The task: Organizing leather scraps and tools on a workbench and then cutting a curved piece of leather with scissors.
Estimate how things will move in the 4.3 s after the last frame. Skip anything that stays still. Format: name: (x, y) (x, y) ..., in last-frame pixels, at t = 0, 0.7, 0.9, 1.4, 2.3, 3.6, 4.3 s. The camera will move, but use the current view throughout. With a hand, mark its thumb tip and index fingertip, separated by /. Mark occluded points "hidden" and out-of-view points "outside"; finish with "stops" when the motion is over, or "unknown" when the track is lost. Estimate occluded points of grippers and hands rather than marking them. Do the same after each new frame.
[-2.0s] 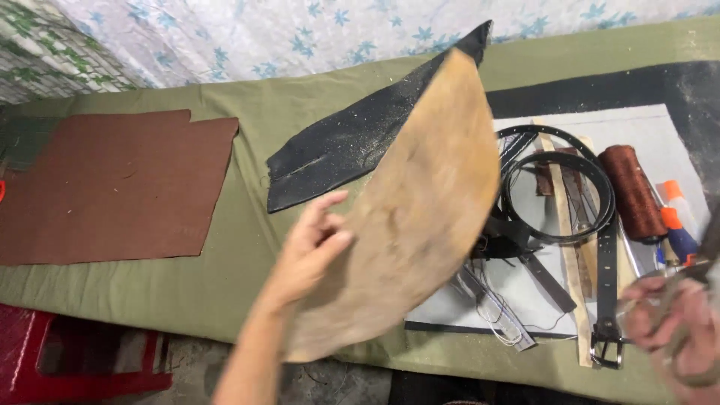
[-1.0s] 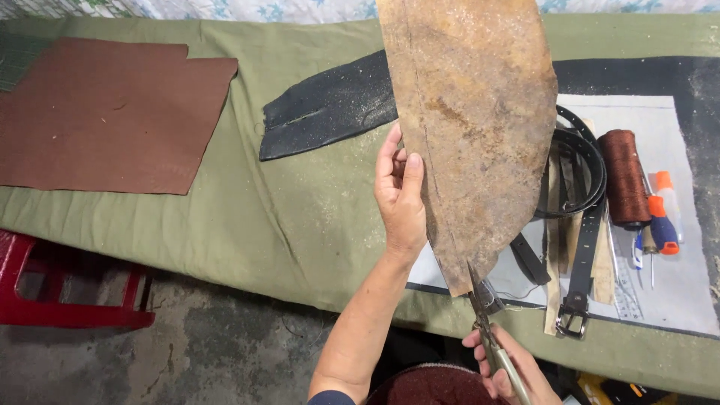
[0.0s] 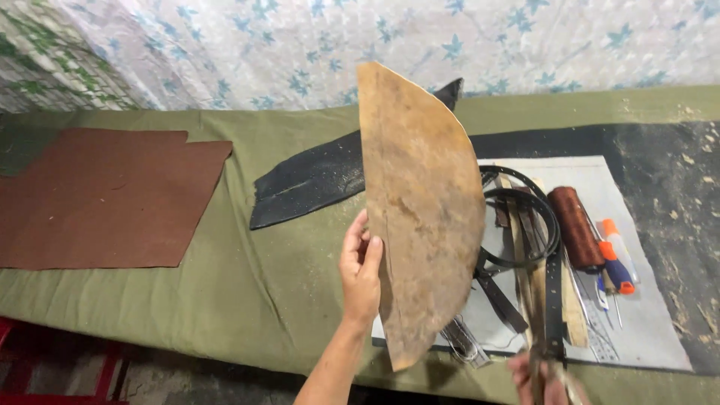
curved tan leather piece with blue lettering: (419, 211) (343, 337) (308, 353) outside (271, 338) (356, 335) (316, 297)
large metal scissors: (537, 354) (418, 307) (379, 338) (381, 318) (426, 322) (431, 335) outside
left hand: (378, 240)/(365, 213) (297, 334)/(301, 307) (259, 343)/(244, 364) (278, 358)/(269, 368) (252, 371)/(245, 350) (347, 395)/(339, 391) (342, 366)/(345, 375)
right hand: (555, 369)/(514, 357) (394, 323)/(399, 312) (363, 356)/(369, 346) (361, 340)/(375, 345) (401, 345)/(401, 348) (417, 363)/(421, 352) outside

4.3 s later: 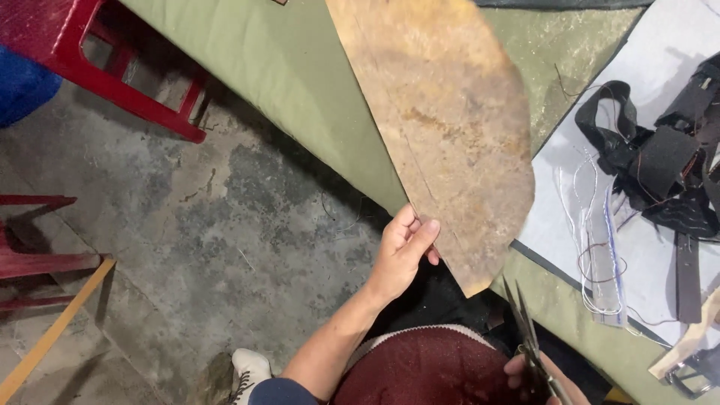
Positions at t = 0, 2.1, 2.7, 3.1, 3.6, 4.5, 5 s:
curved tan leather piece with blue lettering: (444, 129) (474, 195) (410, 96) (439, 139) (457, 154) (465, 139) (464, 141)
large metal scissors: (532, 349) hidden hidden (505, 316) (535, 336) (530, 343) (527, 346)
left hand: (436, 223)/(432, 233) (428, 95)/(421, 57) (284, 94)/(280, 95) (423, 254)/(408, 223) (479, 263)/(464, 282) (503, 267)/(492, 282) (503, 272)/(501, 285)

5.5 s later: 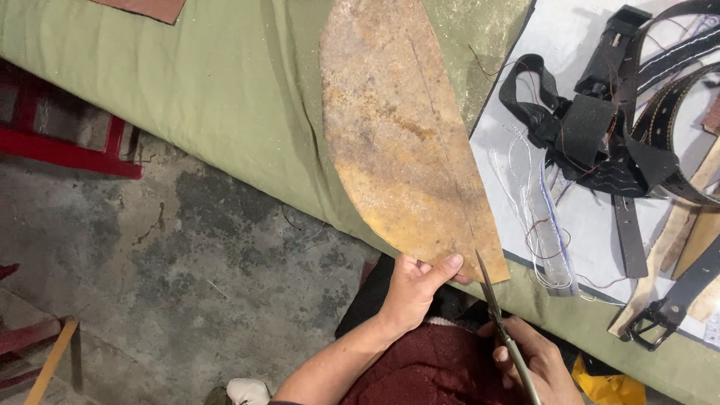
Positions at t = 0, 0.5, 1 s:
right hand: (496, 346)/(482, 337) (503, 368)/(477, 337) (502, 356)/(477, 340)

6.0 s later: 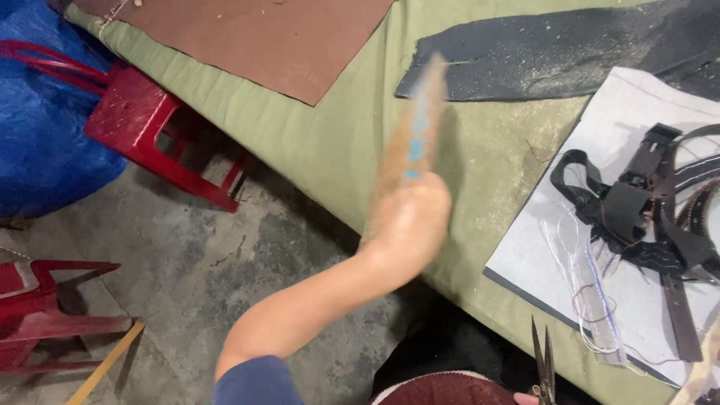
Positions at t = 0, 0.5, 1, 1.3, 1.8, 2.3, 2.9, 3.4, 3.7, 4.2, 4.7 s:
curved tan leather piece with blue lettering: (407, 152) (416, 202) (446, 219) (524, 238) (552, 284) (547, 276) (532, 283) (519, 275) (508, 263) (513, 283) (512, 278)
large metal scissors: hidden hidden (516, 332) (549, 348) (581, 384) (583, 384) (574, 380) (567, 381) (570, 378) (587, 390) (572, 380)
left hand: (415, 202)/(421, 205) (437, 189)/(405, 148) (465, 175)/(458, 151) (528, 198)/(539, 164) (551, 251)/(549, 204) (544, 242)/(542, 189) (524, 258)/(524, 202) (505, 254)/(505, 199) (494, 235)/(492, 185) (498, 259)/(498, 204) (499, 257)/(499, 202)

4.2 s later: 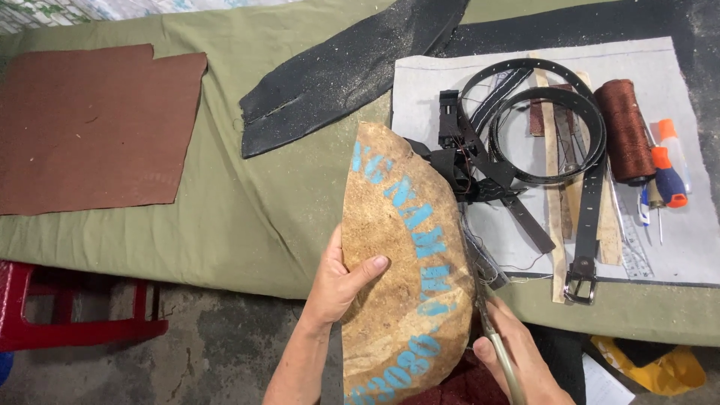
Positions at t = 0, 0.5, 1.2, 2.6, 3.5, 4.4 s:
curved tan leather piece with blue lettering: (405, 270) (403, 266) (410, 273) (404, 282) (420, 299) (406, 279)
large metal scissors: (487, 324) (484, 318) (490, 310) (491, 295) (503, 296) (501, 304)
left hand: (382, 260)/(365, 212) (382, 258)/(365, 210) (389, 265)/(377, 221) (387, 285)/(390, 250) (397, 303)/(405, 273) (386, 278)/(391, 253)
right hand: (476, 339)/(453, 285) (473, 338)/(458, 282) (483, 317)/(462, 304) (504, 315)/(466, 323) (506, 306)/(479, 316) (514, 322)/(472, 318)

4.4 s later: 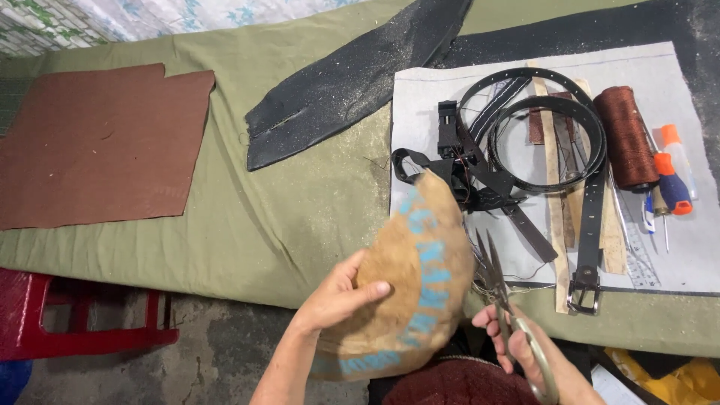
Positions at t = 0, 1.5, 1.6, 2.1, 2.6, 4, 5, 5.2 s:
curved tan leather piece with blue lettering: (407, 287) (412, 271) (417, 271) (406, 266) (404, 260) (409, 265) (464, 195) (495, 180)
large metal scissors: (505, 312) (490, 314) (493, 314) (486, 315) (486, 313) (493, 318) (661, 278) outside
left hand: (387, 286)/(393, 261) (386, 258)/(366, 226) (393, 273)/(381, 242) (381, 259)/(359, 227) (380, 250)/(358, 222) (396, 271)/(365, 234) (445, 179)/(423, 148) (484, 157)/(461, 131)
right hand: (517, 330)/(476, 326) (478, 320)/(482, 346) (485, 317)/(486, 347) (486, 327)/(468, 334) (485, 321)/(465, 344) (487, 323)/(484, 355) (640, 283)/(611, 291) (691, 256)/(672, 278)

